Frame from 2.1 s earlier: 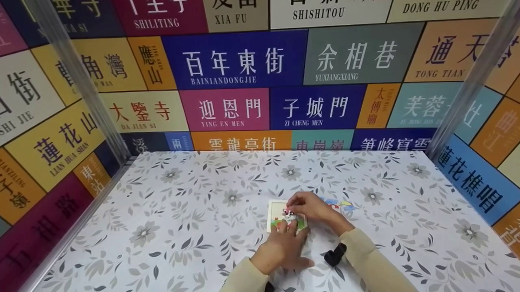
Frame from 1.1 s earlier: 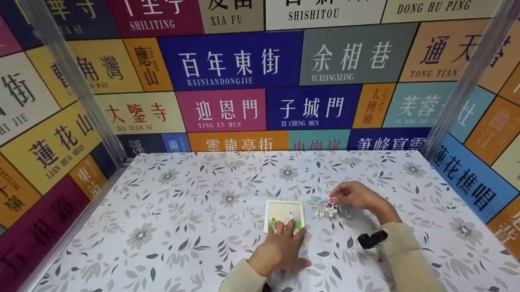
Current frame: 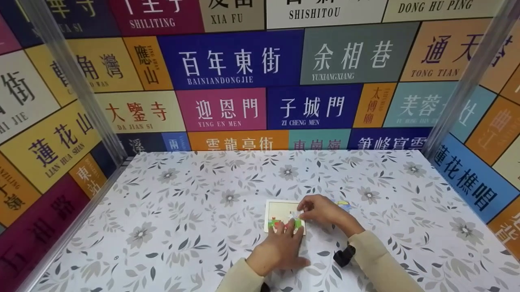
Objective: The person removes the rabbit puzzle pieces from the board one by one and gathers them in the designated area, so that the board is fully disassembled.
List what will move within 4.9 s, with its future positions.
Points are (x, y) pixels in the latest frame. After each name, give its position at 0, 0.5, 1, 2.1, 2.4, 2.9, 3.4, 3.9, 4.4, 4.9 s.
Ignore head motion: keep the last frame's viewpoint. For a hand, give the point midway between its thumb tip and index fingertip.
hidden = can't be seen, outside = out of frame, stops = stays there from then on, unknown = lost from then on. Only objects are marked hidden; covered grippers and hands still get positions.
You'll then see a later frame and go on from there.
pale blue and green edge puzzle piece: (296, 215) (295, 216) (293, 215) (345, 208) stops
right hand: (305, 210) (305, 212) (304, 207) (341, 190) (354, 202) (356, 207) (341, 197) (294, 193) (284, 206) (284, 210)

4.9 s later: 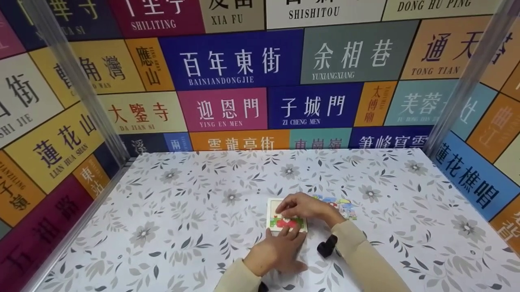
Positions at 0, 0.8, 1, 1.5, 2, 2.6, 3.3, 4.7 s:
green corner puzzle piece with red tab: (275, 221) (275, 221) (274, 221) (275, 221) (280, 213) (321, 216) (322, 225) (320, 226)
right hand: (285, 209) (284, 210) (282, 211) (281, 209) (288, 202) (326, 206) (326, 212) (295, 207)

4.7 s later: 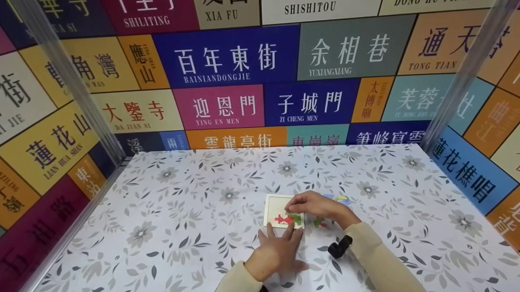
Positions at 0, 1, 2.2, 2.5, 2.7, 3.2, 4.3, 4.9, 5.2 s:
red puzzle piece: (284, 219) (284, 219) (284, 219) (283, 219) (284, 219) (284, 218) (332, 222) stops
right hand: (293, 205) (291, 206) (291, 206) (292, 209) (293, 210) (293, 210) (343, 212) (322, 198) (311, 200)

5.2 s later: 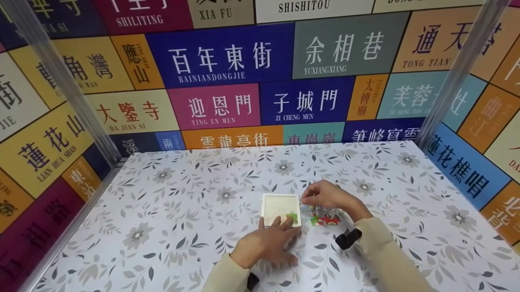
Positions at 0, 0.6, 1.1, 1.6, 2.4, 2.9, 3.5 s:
green corner puzzle piece with red edge: (292, 217) (290, 219) (290, 218) (291, 215) (347, 219) stops
left hand: (305, 240) (281, 226) (280, 230) (283, 230) stops
right hand: (308, 198) (299, 206) (296, 212) (298, 203) (351, 208) stops

